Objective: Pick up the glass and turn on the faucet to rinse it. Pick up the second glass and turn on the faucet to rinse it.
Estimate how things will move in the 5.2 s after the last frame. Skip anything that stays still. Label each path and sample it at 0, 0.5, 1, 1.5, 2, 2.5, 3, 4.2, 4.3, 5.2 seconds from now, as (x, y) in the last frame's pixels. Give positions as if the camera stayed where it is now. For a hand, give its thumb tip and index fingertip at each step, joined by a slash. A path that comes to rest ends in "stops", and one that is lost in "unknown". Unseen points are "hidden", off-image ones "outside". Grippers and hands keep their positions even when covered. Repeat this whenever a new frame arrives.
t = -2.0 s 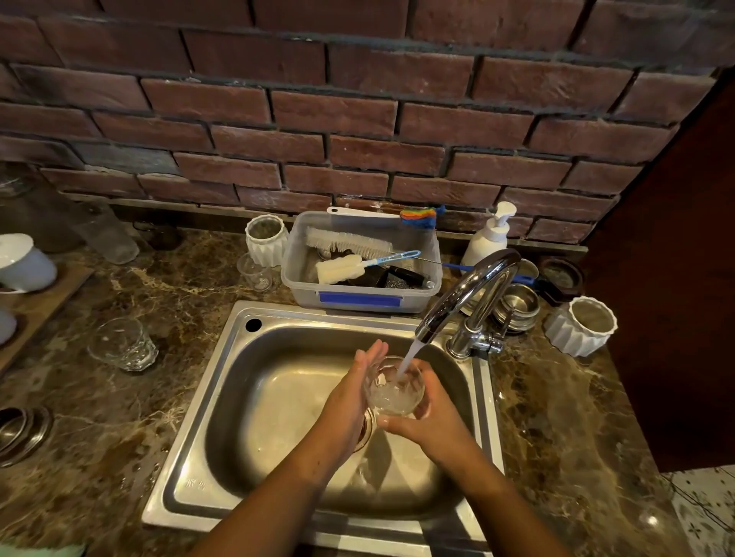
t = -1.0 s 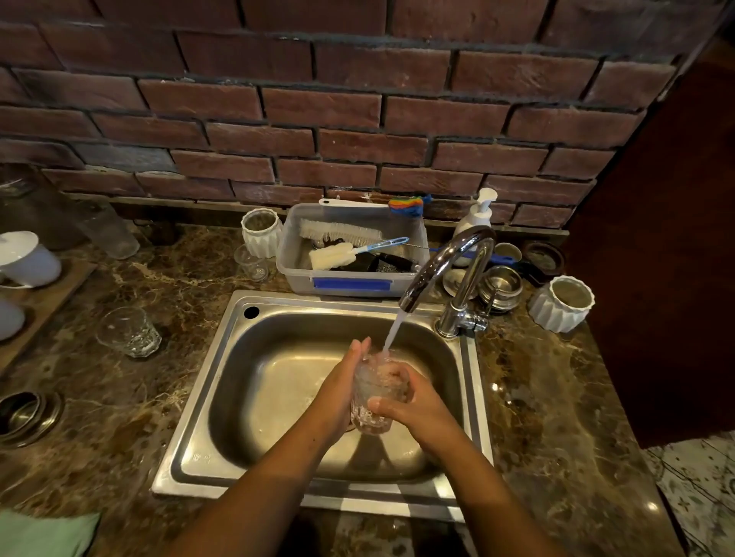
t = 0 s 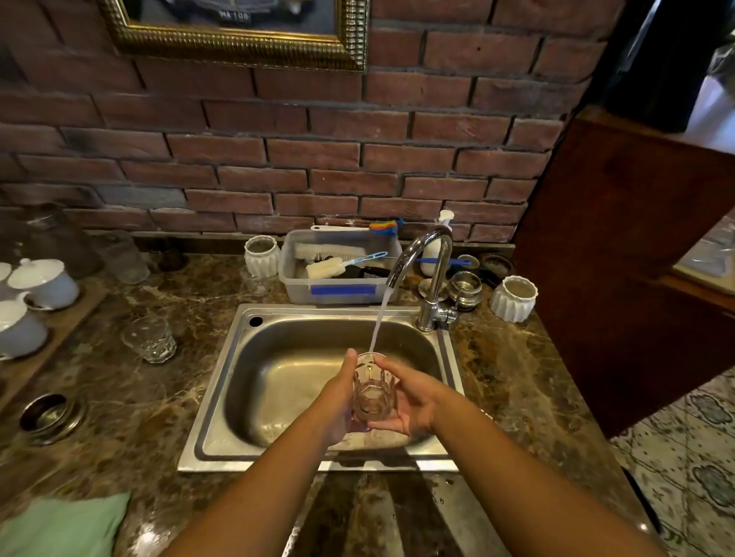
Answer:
clear faceted drinking glass: (372, 388) (366, 385) (372, 409) (448, 409) (489, 367) (489, 341) (487, 342) (489, 348) stops
left hand: (349, 346)/(379, 376) (331, 357)/(375, 377) (349, 370)/(375, 398) (408, 484)/(387, 444) (414, 485)/(385, 448) (409, 489)/(383, 459) (409, 494)/(385, 457) (193, 496)/(173, 458) stops
right hand: (365, 362)/(358, 391) (350, 397)/(358, 351) (385, 431)/(357, 378) (456, 436)/(439, 382) (500, 389)/(485, 346) (495, 360)/(483, 317) (492, 358)/(481, 312) (209, 405)/(214, 365) (184, 386)/(191, 349) (149, 362)/(142, 320)

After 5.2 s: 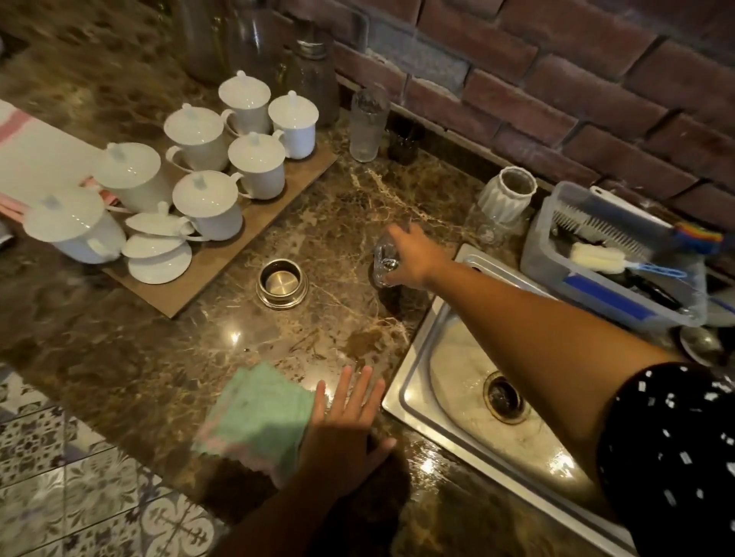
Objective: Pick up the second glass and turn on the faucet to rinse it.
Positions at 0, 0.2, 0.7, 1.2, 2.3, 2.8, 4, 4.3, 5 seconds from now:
clear faceted drinking glass: (388, 262) (427, 279) (578, 391) (674, 467) (660, 412) (664, 411) (660, 403) (656, 394) (669, 404)
left hand: (393, 445)/(376, 384) (392, 434)/(374, 380) (513, 390)/(462, 342) (697, 437)/(699, 452) (658, 378)/(658, 405) (680, 372)/(665, 393) (653, 369)/(659, 379) (648, 370)/(657, 390) (671, 373)/(678, 378)
right hand: (385, 277)/(387, 224) (423, 299)/(426, 243) (575, 424)/(586, 338) (686, 508)/(711, 405) (682, 430)/(703, 389) (685, 432)/(672, 400) (681, 395)/(658, 396) (670, 407)/(651, 400) (696, 392)/(673, 384)

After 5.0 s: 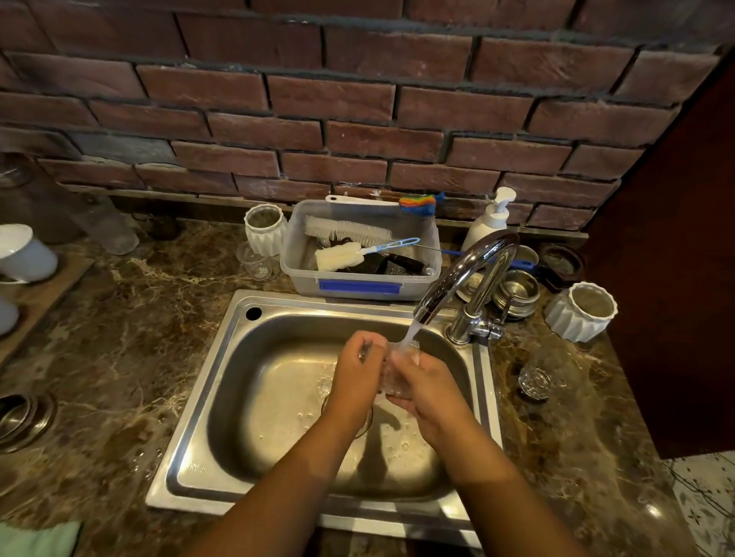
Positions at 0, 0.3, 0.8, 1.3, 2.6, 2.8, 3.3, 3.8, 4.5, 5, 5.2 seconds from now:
clear faceted drinking glass: (395, 368) (383, 358) (392, 363) (382, 363) (390, 360) (393, 363) (385, 356) (396, 356) stops
left hand: (380, 340)/(390, 342) (372, 334)/(397, 350) (380, 337)/(388, 341) (375, 337)/(394, 362) (373, 334)/(387, 346) (384, 334)/(389, 335) (377, 330)/(397, 356) (380, 333)/(394, 340) (374, 332)/(399, 365) (383, 347)/(388, 337) (378, 339)/(393, 345)
right hand: (392, 350)/(379, 351) (372, 387)/(360, 381) (388, 347)/(374, 351) (380, 397)/(366, 390) (371, 369)/(362, 380) (388, 352)/(375, 350) (376, 387)/(362, 380) (380, 355)/(372, 368) (378, 383)/(369, 377) (396, 354)/(384, 353) (385, 361)/(374, 370)

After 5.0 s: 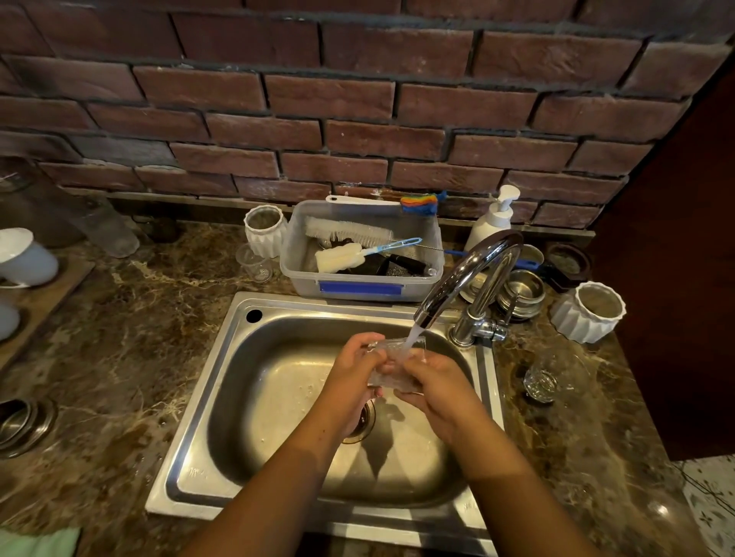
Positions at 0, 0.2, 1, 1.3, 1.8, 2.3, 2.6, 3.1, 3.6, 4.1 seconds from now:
clear faceted drinking glass: (394, 364) (394, 363) (389, 363) (386, 357) (395, 358) (394, 390) (382, 370) (386, 366) (380, 352) (394, 368)
left hand: (384, 350)/(389, 340) (379, 343)/(394, 348) (384, 348)/(382, 339) (378, 335)/(400, 357) (387, 341)/(389, 340) (394, 338)/(429, 376) (372, 331)/(409, 349) (367, 333)/(415, 364) (366, 328)/(407, 345) (376, 334)/(402, 348)
right hand: (397, 358)/(385, 357) (385, 366)/(375, 374) (388, 359)/(377, 361) (375, 379)/(368, 378) (397, 348)/(383, 353) (383, 348)/(392, 373) (385, 326)/(383, 327) (389, 312)/(400, 329) (366, 346)/(387, 313) (396, 323)/(389, 327)

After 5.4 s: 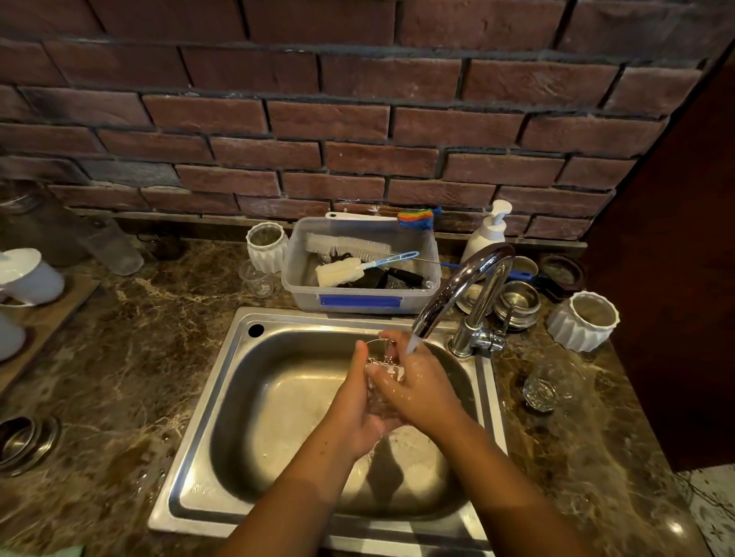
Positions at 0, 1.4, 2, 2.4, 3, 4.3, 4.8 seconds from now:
clear faceted drinking glass: (384, 376) (398, 395) (387, 403) (378, 382) (385, 392) (390, 416) (386, 385)
left hand: (367, 343)/(405, 364) (390, 351)/(411, 361) (375, 350)/(399, 372) (362, 351)/(398, 372) (368, 351)/(412, 384) (377, 354)/(408, 371) (367, 356)/(406, 368)
right hand: (369, 364)/(373, 339) (395, 334)/(394, 357) (380, 346)/(380, 356) (377, 355)/(376, 349) (396, 328)/(390, 341) (378, 359)/(385, 366) (384, 353)/(383, 345)

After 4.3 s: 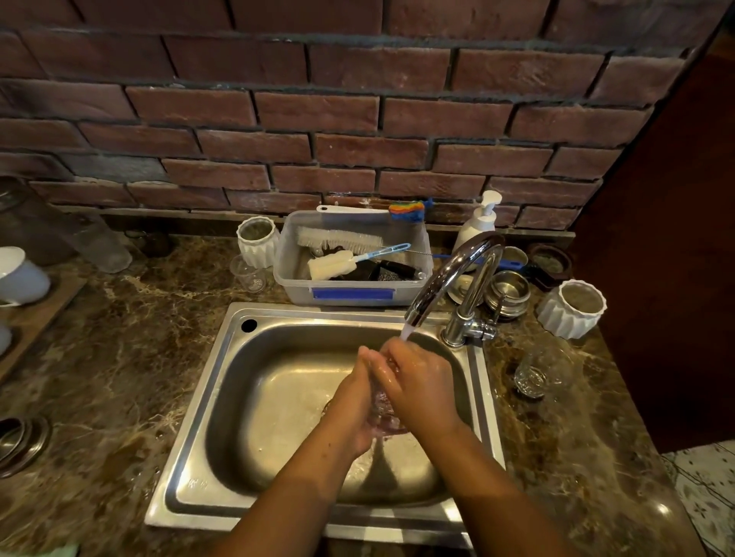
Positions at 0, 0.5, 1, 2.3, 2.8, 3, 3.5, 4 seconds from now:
clear faceted drinking glass: (385, 404) (380, 374) (389, 392) (389, 355) (397, 354) (398, 362) (398, 359) (389, 359)
left hand: (370, 345)/(402, 361) (361, 347)/(399, 357) (368, 340)/(404, 365) (370, 330)/(383, 322) (388, 312)/(401, 321) (396, 324)/(403, 322) (397, 323)/(398, 320) (386, 325)/(391, 330)
right hand: (372, 348)/(379, 356) (377, 343)/(377, 335) (378, 323)/(376, 345) (380, 367)/(396, 332) (379, 360)/(390, 333) (405, 337)/(398, 335) (408, 333)/(396, 333) (392, 333)/(383, 335)

